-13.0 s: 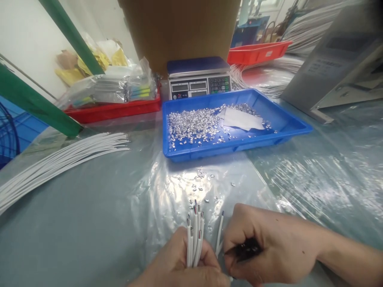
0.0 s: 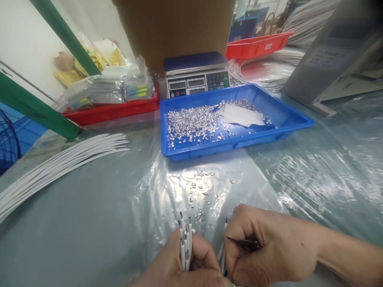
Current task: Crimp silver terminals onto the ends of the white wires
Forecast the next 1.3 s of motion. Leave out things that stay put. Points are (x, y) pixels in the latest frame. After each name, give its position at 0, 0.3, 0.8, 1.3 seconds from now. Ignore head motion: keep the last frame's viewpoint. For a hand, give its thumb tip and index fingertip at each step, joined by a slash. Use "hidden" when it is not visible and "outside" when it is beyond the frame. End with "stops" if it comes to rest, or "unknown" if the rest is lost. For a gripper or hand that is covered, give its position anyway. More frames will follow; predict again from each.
small black snips: (248, 245) (251, 251) (252, 256) (244, 241)
left hand: outside/(203, 284) outside/(204, 285) (229, 286)/outside (242, 286)/(211, 284)
right hand: (239, 282)/(242, 284) (247, 279)/outside (249, 272)/(258, 282) (247, 272)/(255, 284)

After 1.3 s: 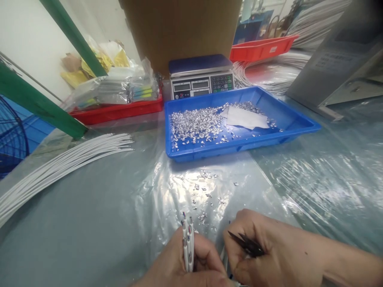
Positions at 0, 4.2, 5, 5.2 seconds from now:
bundle of white wires: (189, 248) (190, 246) (196, 254) (197, 254)
small black snips: (248, 245) (257, 244) (258, 264) (261, 269)
left hand: outside/(216, 286) (242, 283)/(226, 285) outside outside
right hand: (252, 277)/outside (237, 269)/outside outside outside

